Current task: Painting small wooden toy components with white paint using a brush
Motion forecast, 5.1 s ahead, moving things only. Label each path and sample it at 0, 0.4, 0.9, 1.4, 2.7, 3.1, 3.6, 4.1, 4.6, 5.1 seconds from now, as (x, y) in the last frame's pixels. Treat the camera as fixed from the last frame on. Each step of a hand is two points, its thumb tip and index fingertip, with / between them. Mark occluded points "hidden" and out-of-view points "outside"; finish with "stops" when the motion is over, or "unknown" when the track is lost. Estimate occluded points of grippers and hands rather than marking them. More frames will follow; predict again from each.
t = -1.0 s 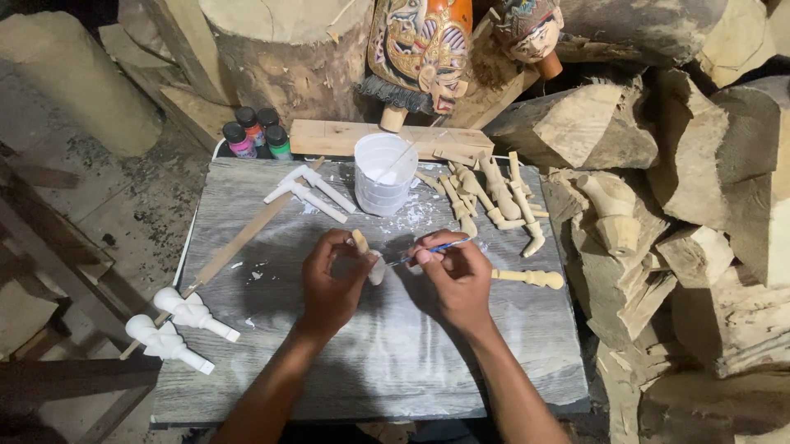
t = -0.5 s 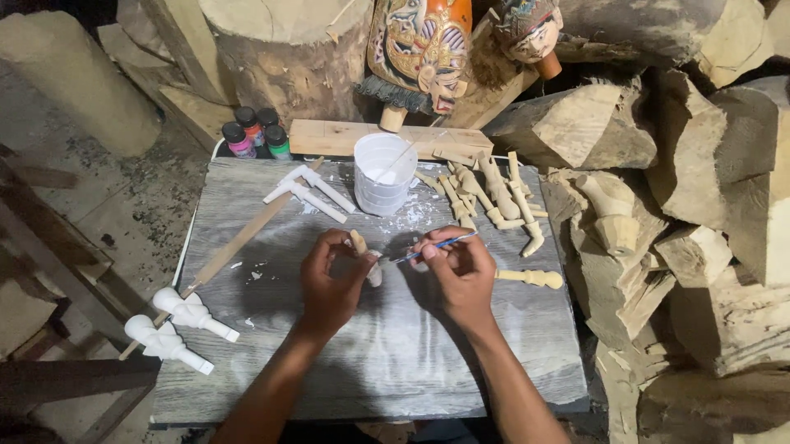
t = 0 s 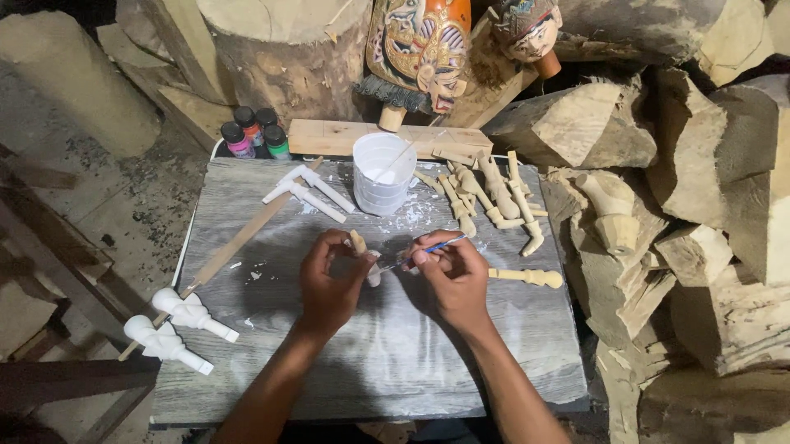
left hand: (372, 254)/(353, 250) (371, 254)/(353, 250) (369, 255)/(353, 245) (367, 251)/(353, 239) (355, 247)/(354, 229) (349, 242)/(346, 226) stops
right hand: (418, 254)/(424, 241) (428, 251)/(433, 236) (430, 248)/(437, 234) (433, 249)/(439, 233) (422, 253)/(432, 241) (422, 258)/(429, 247) (427, 256)/(431, 247) (429, 254)/(434, 245) (425, 255)/(431, 246) (422, 255)/(429, 249)

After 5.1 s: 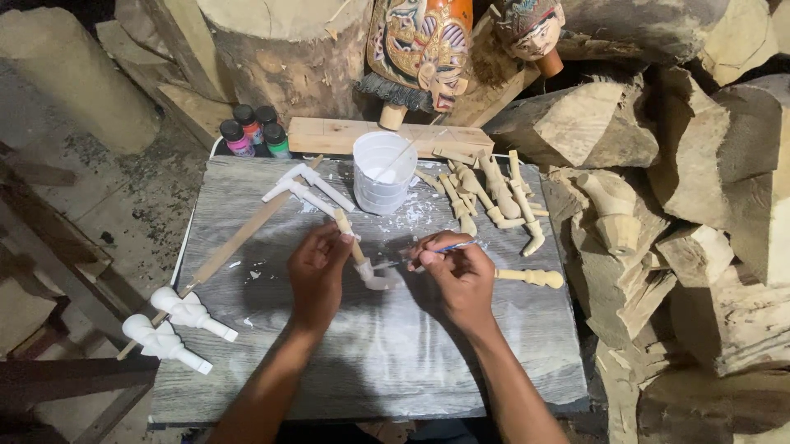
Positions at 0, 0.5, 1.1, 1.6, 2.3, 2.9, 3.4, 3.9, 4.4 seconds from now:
thin blue paintbrush: (430, 254) (425, 252) (427, 252) (437, 244) stops
right hand: (422, 255)/(429, 249) (420, 254)/(426, 249) (427, 250)/(434, 245) (435, 248)/(443, 226) (444, 237)/(450, 221) (439, 241)/(443, 233) stops

